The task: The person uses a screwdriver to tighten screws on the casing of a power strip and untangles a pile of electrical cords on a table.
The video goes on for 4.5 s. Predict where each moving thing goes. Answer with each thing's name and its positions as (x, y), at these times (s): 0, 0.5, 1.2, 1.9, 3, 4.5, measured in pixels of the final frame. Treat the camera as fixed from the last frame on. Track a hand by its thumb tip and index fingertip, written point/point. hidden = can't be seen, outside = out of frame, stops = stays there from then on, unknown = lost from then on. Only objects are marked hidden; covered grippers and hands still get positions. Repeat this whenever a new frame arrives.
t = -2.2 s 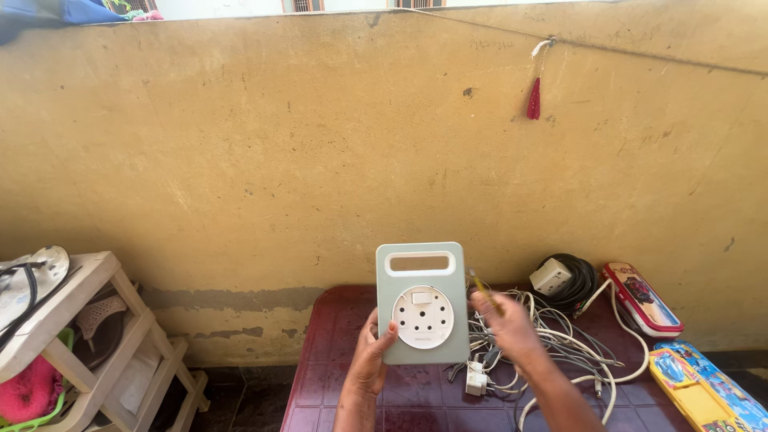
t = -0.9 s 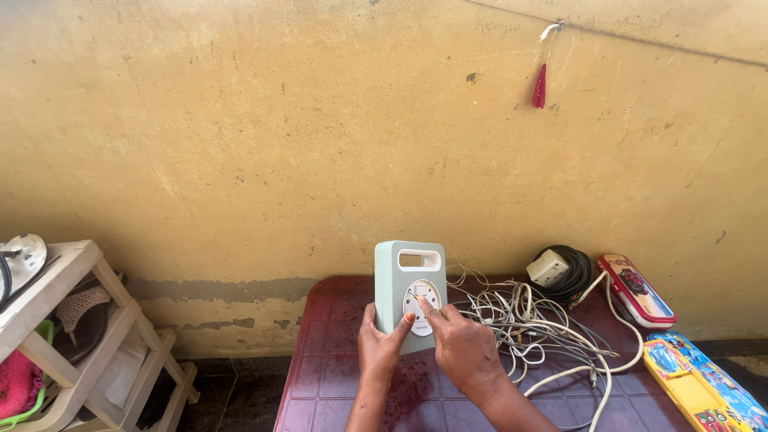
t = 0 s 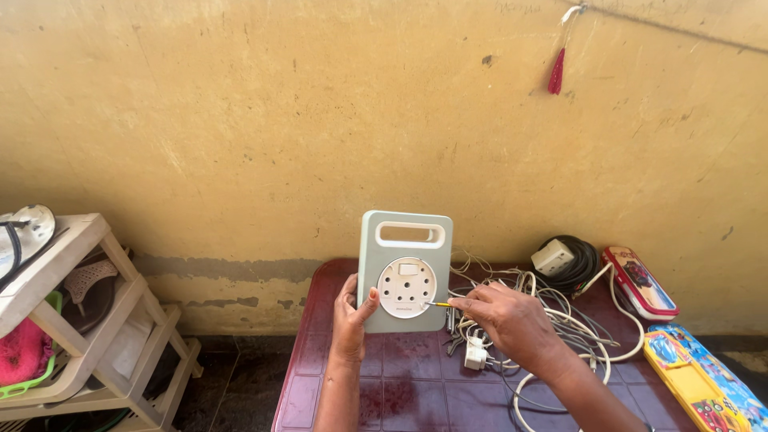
pale green extension reel power strip with grey cord: (406, 272) (418, 285) (378, 265) (405, 273) (409, 279) (389, 270)
yellow screwdriver: (449, 305) (436, 326) (475, 250) (429, 311) (463, 283) (450, 294)
left hand: (380, 291)/(376, 274) (378, 296)/(384, 280) (359, 287)/(361, 277) (398, 305)/(377, 273) (396, 302)/(378, 272) (370, 286)/(367, 274)
right hand: (477, 315)/(452, 301) (457, 335)/(441, 324) (480, 271)/(475, 244) (435, 328)/(429, 297) (460, 291)/(457, 268) (459, 299)/(450, 291)

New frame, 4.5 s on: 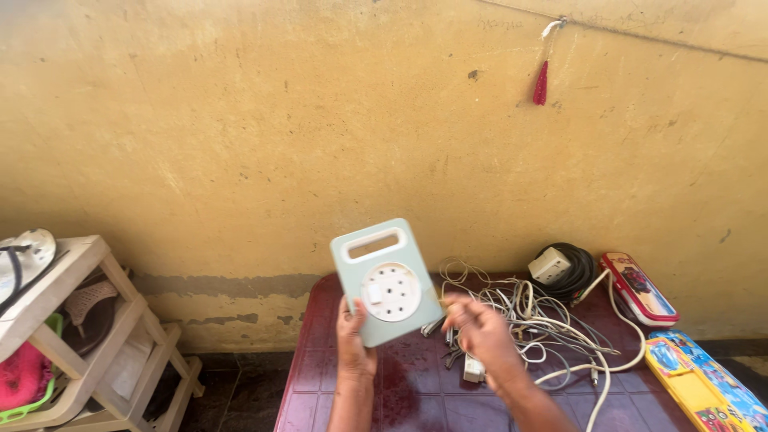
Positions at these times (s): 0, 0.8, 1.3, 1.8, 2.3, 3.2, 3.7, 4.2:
pale green extension reel power strip with grey cord: (385, 282) (385, 282) (390, 275) (388, 282) (400, 290) (403, 290) (414, 285) (378, 275)
yellow screwdriver: (446, 305) (408, 340) (417, 330) (446, 316) (441, 288) (406, 334) (415, 314) (456, 268)
left hand: (366, 299)/(364, 286) (359, 300)/(357, 281) (386, 300)/(362, 281) (363, 300)/(361, 284) (384, 305)/(370, 283) (368, 302)/(374, 285) (404, 309)/(385, 283) (359, 297)/(355, 282)
right hand: (455, 310)/(447, 301) (411, 354)/(398, 325) (412, 339)/(407, 315) (436, 323)/(428, 302) (459, 303)/(444, 285) (425, 359)/(409, 333) (426, 333)/(417, 307) (462, 277)/(456, 261)

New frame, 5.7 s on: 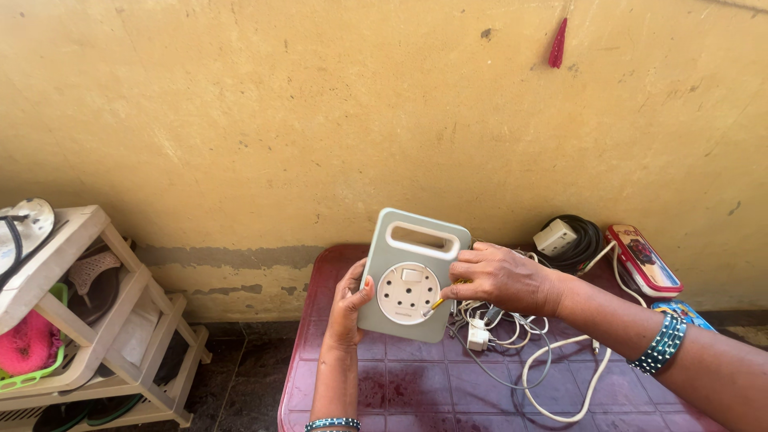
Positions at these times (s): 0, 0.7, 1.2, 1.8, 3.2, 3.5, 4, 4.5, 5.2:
pale green extension reel power strip with grey cord: (413, 275) (376, 247) (398, 251) (404, 256) (375, 244) (371, 246) (367, 244) (353, 245) (340, 246)
yellow screwdriver: (438, 304) (410, 287) (446, 257) (432, 253) (472, 236) (462, 275) (499, 255) (479, 287) (477, 216)
left hand: (374, 280)/(377, 257) (354, 267)/(358, 254) (377, 268)/(375, 255) (393, 270)/(379, 253) (352, 263)/(353, 256) (342, 262)/(346, 249) (332, 264)/(341, 250) (318, 267)/(327, 251) (307, 266)/(318, 253)
right hand: (468, 295)/(445, 296) (421, 299)/(409, 284) (444, 265)/(440, 237) (446, 277)/(436, 252) (487, 250)/(476, 237) (463, 288)/(459, 267) (488, 257)/(493, 258) (465, 309)/(462, 309) (466, 216)/(477, 214)

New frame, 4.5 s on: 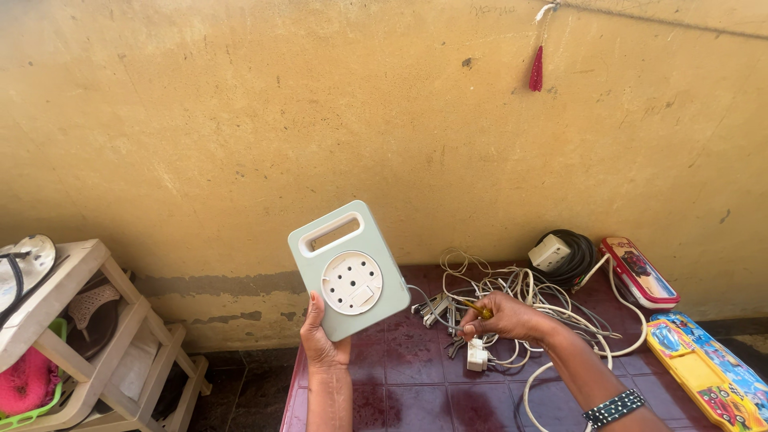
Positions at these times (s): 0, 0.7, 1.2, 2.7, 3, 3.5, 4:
pale green extension reel power strip with grey cord: (349, 270) (337, 271) (297, 272) (286, 273) (279, 274) (253, 272) (304, 266)
yellow screwdriver: (476, 308) (471, 238) (502, 246) (464, 303) (447, 303) (486, 117) (540, 203)
left hand: (314, 293)/(324, 276) (304, 293)/(316, 280) (271, 298)/(277, 282) (258, 303)/(268, 281) (252, 304)/(263, 282) (242, 315)/(246, 277) (288, 296)/(282, 271)
right hand: (463, 331)/(460, 332) (459, 238)/(470, 235) (488, 262)/(486, 259) (472, 308)/(462, 301) (442, 314)/(445, 310) (473, 111)/(472, 123) (550, 214)/(542, 208)

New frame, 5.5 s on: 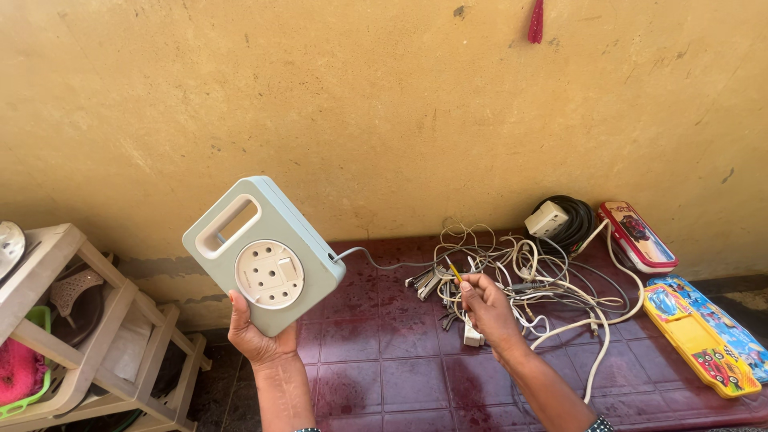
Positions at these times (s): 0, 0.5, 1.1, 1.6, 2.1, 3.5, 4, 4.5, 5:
pale green extension reel power strip with grey cord: (264, 256) (285, 250) (347, 249) (374, 252) (326, 250) (354, 270) (386, 267) (386, 259) (378, 256)
yellow screwdriver: (458, 277) (429, 303) (347, 300) (390, 275) (434, 262) (400, 299) (414, 290) (381, 271) (401, 250)
left hand: (231, 292)/(247, 261) (264, 282)/(261, 256) (315, 272)/(314, 254) (349, 269)/(344, 253) (284, 274)/(297, 255) (303, 281)/(320, 253) (343, 281)/(349, 258) (355, 272)/(352, 255) (382, 269)/(348, 253)
right hand: (462, 286)/(457, 285) (425, 314)/(420, 285) (368, 326)/(349, 297) (390, 280)/(382, 256) (436, 277)/(430, 249) (422, 303)/(405, 294) (420, 306)/(400, 287) (403, 302)/(384, 273) (418, 274)/(402, 248)

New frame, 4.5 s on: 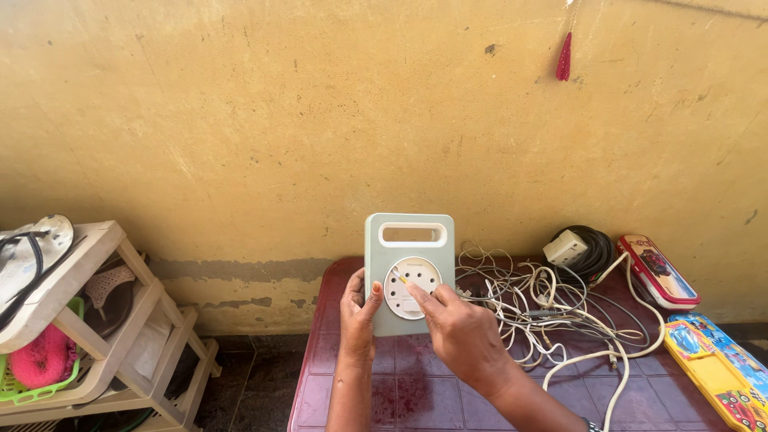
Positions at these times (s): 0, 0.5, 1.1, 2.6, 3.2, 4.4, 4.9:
pale green extension reel power strip with grey cord: (409, 274) (402, 271) (379, 273) (416, 268) (545, 191) (419, 266) (464, 284)
yellow screwdriver: (407, 283) (425, 266) (416, 326) (567, 315) (546, 324) (611, 289) (522, 325)
left hand: (380, 284)/(377, 268) (406, 283)/(372, 265) (342, 284)/(343, 266) (372, 299)/(388, 270) (503, 240)/(513, 202) (388, 281)/(390, 272) (435, 293)/(428, 281)
right hand: (426, 314)/(409, 285) (440, 290)/(426, 264) (430, 342)/(416, 320) (549, 314)/(550, 326) (534, 339)/(526, 302) (610, 309)/(608, 286) (542, 343)/(529, 315)

